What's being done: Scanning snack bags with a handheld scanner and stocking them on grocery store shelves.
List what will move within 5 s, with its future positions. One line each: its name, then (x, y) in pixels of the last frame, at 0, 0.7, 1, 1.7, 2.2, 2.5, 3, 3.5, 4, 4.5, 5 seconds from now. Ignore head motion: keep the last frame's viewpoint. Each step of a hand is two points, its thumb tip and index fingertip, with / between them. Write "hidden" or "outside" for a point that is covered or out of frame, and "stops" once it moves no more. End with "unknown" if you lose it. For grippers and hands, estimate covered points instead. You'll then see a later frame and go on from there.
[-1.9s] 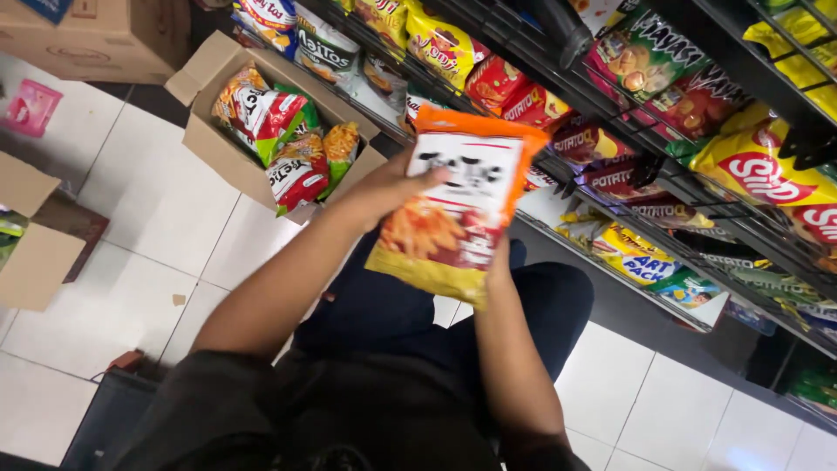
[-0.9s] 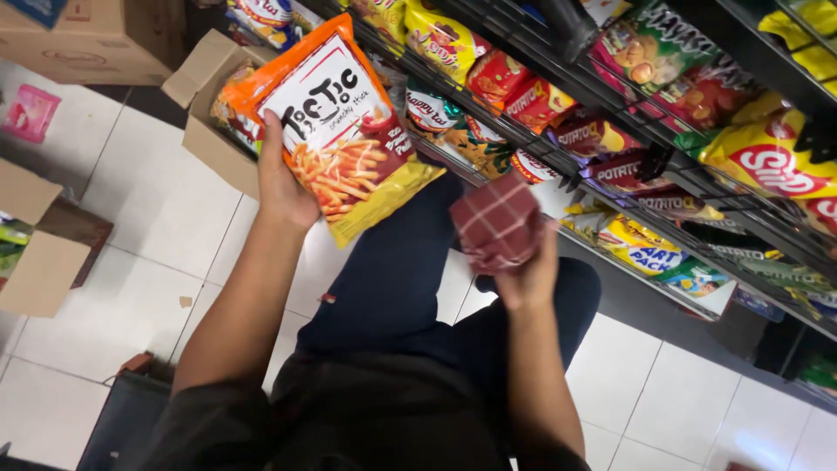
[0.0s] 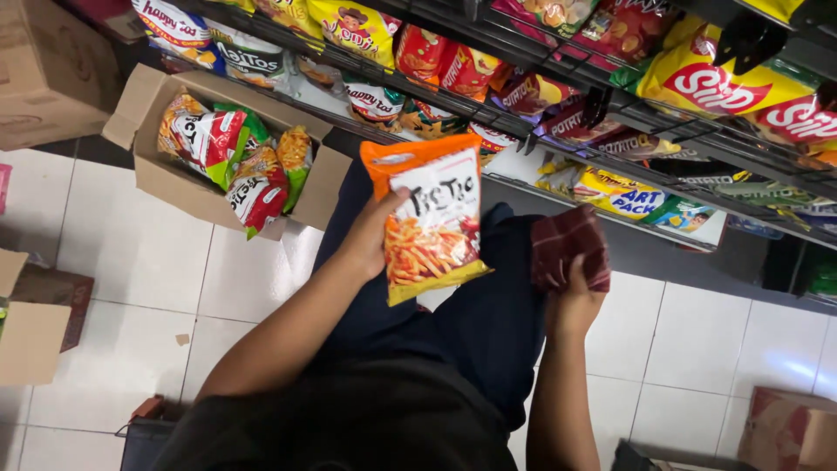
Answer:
orange Tic Tic snack bag: (428, 217) (459, 199) (428, 200) (450, 207) (440, 222) (451, 266) (414, 207) (309, 156) (445, 227) (424, 204) (345, 176)
maroon plaid cloth: (569, 250) (462, 254) (526, 246) (518, 267) (529, 258) (487, 214) (445, 286) (456, 236) (336, 260) stops
left hand: (405, 191)/(417, 178) (406, 159)/(456, 168) (366, 149)/(413, 147) (424, 161)/(406, 134) (408, 198)/(433, 181) (438, 216)/(472, 214) (359, 151)/(412, 156) (227, 135)/(266, 114) (389, 174)/(423, 179) (409, 188)/(406, 160) (331, 209)/(331, 181)
right hand: (573, 255)/(584, 235) (441, 292)/(436, 248) (520, 256)/(514, 225) (478, 283)/(486, 249) (503, 279)/(502, 239) (481, 226)/(491, 177) (431, 321)/(413, 290) (472, 231)/(468, 207) (484, 265)/(464, 228) (440, 256)/(451, 208) (493, 38)/(533, 2)

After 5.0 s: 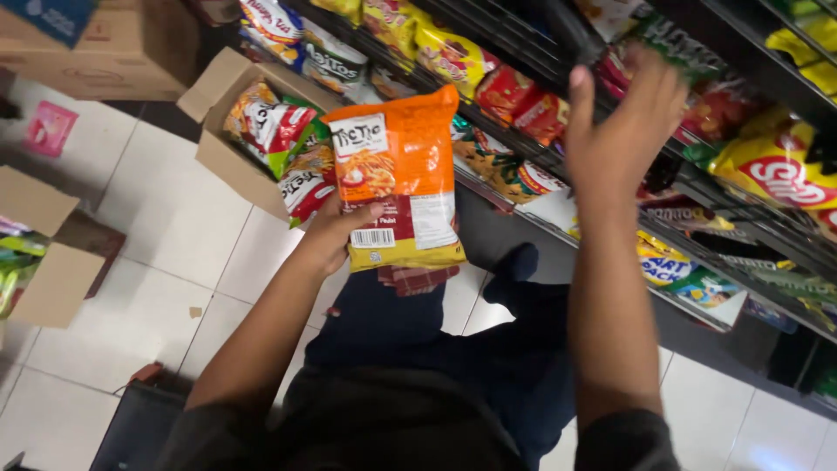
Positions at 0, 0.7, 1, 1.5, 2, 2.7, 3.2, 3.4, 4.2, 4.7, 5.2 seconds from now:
orange Tic Tic snack bag: (396, 181) (379, 150) (363, 120) (345, 111) (349, 116) (349, 138) (350, 133) (351, 132) (353, 128) (358, 117) (783, 90)
black handheld barcode scanner: (565, 26) (603, 154) (500, 242) (438, 259) (441, 255) (448, 211) (438, 217) (438, 216) outside outside outside
left hand: (379, 209)/(380, 182) (367, 183)/(362, 156) (369, 157)/(352, 129) (364, 152)/(339, 123) (360, 149)/(337, 120) (353, 158)/(326, 136) (352, 154)/(321, 133) (354, 156)/(324, 130) (351, 156)/(330, 122) (373, 159)/(344, 114) (597, 184)/(604, 97)
right hand: (576, 81)/(624, 57) (579, 204)/(606, 190) (490, 253)/(516, 231) (438, 276)/(450, 257) (448, 271)/(457, 246) (459, 214)/(448, 204) (456, 218)/(445, 207) (455, 216)/(445, 206) (554, 10)/outside (478, 96)/(504, 53) (633, 155)/(666, 124)

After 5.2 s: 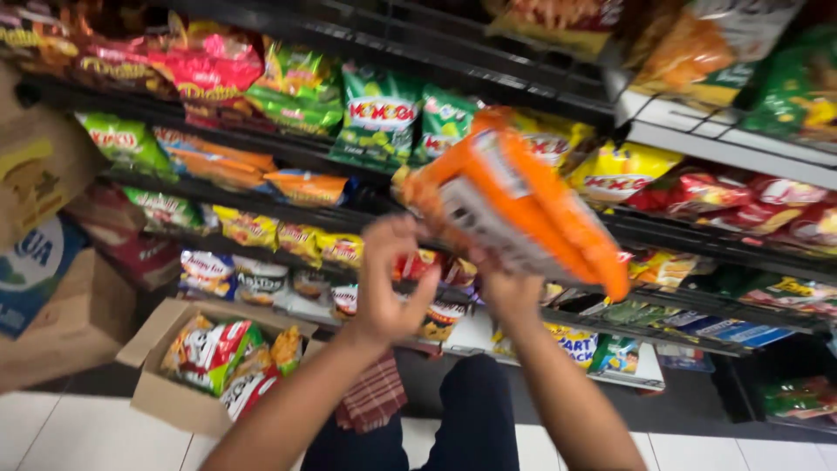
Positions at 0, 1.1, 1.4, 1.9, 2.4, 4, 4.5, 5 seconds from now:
orange Tic Tic snack bag: (513, 203) (554, 3) outside (544, 14) (544, 8) hidden hidden hidden
left hand: (436, 273)/(410, 235) (507, 45)/outside outside outside (534, 31)/outside unknown
right hand: (469, 255)/(476, 234) (561, 45)/(571, 1) outside outside outside unknown

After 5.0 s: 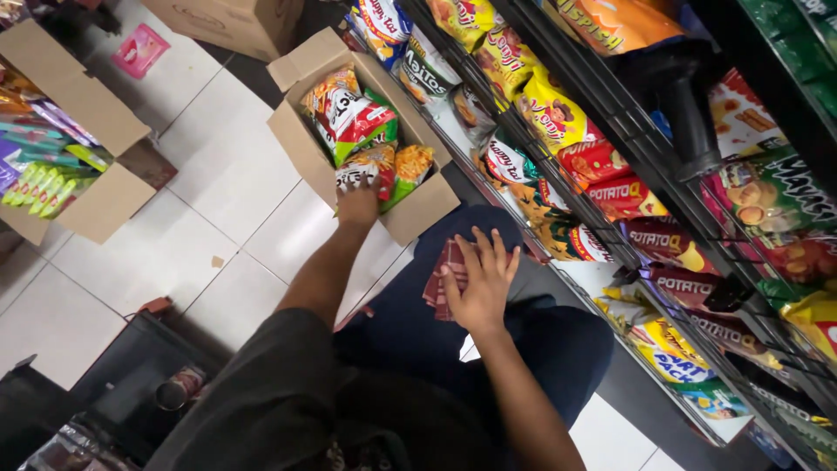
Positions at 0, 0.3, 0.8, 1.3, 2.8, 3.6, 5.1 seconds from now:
red Tic Tic snack bag: (365, 175) (372, 173) (488, 242) (481, 270) (439, 181) (506, 285) (515, 252)
maroon plaid cloth: (446, 277) (446, 277) hidden hidden (482, 288) (569, 265) (553, 339)
left hand: (372, 197)/(377, 175) (362, 173)/(357, 159) (442, 204)/(450, 202) (494, 266)/(501, 217) (426, 196)/(429, 166) (514, 264)/(543, 269) (485, 190)/(490, 184)
right hand: (445, 268)/(458, 238) (450, 270)/(466, 239) (438, 282)/(519, 237) (489, 287)/(495, 268) (462, 288)/(521, 265) (531, 295)/(578, 240) (562, 331)/(565, 307)

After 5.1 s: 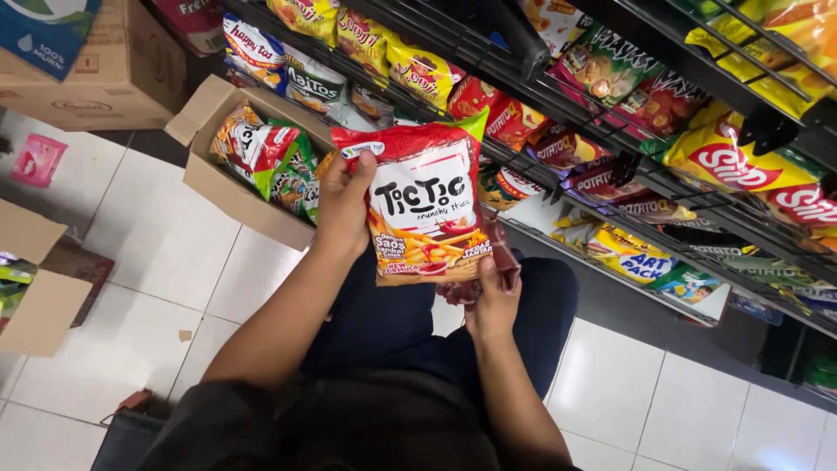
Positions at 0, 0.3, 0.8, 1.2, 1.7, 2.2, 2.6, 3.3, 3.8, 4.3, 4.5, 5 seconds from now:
red Tic Tic snack bag: (421, 203) (435, 192) (422, 199) (403, 225) (433, 247) (415, 242) (386, 197) (422, 226) (435, 239) (406, 191) (396, 191) (366, 182)
maroon plaid cloth: (487, 268) (502, 272) (434, 286) (457, 289) (466, 212) (408, 226) (395, 259) (377, 264) (364, 267) stops
black handheld barcode scanner: (517, 37) (517, 37) (517, 37) (517, 37) (517, 37) (517, 37) (517, 37) (517, 37) (517, 37) (517, 37) (517, 37) (491, 47)
left hand: (366, 155)/(374, 151) (386, 183)/(379, 151) (385, 202)/(408, 188) (375, 192)/(411, 192) (421, 217)/(432, 186) (412, 196)/(444, 204) (345, 151)/(379, 145) (373, 179)/(403, 181) (407, 174)/(402, 157) (397, 221)/(381, 176) (388, 225)/(370, 174) (360, 214)/(343, 171)
right hand: (488, 257)/(491, 237) (483, 274)/(496, 251) (421, 313)/(437, 277) (478, 309)/(473, 265) (464, 229)/(484, 184) (387, 288)/(412, 205) (383, 311)/(376, 287) (508, 257)/(455, 220) (453, 268)/(459, 234) (514, 147)/(531, 134) (529, 61)/(574, 36) (519, 110)/(545, 90)

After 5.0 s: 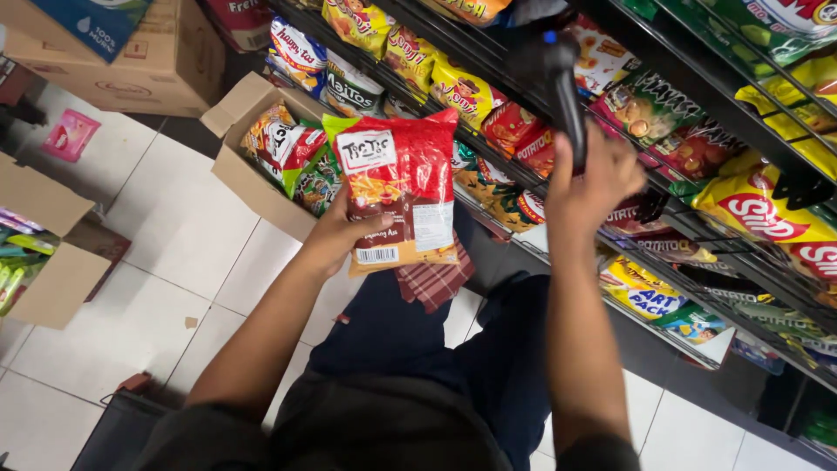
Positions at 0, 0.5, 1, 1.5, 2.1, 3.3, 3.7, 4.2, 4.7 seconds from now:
red Tic Tic snack bag: (398, 191) (377, 156) (365, 139) (364, 144) (369, 161) (367, 159) (360, 164) (349, 163) (433, 93)
black handheld barcode scanner: (556, 81) (501, 270) (438, 288) (450, 278) (466, 256) (461, 257) (561, 91) (532, 36) (551, 33)
left hand: (389, 222)/(375, 178) (381, 191)/(359, 150) (382, 181)/(341, 145) (378, 176)/(343, 142) (376, 182)/(343, 143) (370, 183)/(339, 149) (363, 185)/(332, 148) (357, 190)/(328, 156) (428, 195)/(396, 112)
right hand: (559, 140)/(587, 125) (484, 281)/(493, 267) (431, 304)/(434, 286) (459, 296)/(464, 270) (474, 257)/(457, 243) (477, 251)/(459, 235) (546, 134)/(566, 110) (529, 63)/(549, 45) (418, 223)/(486, 129)

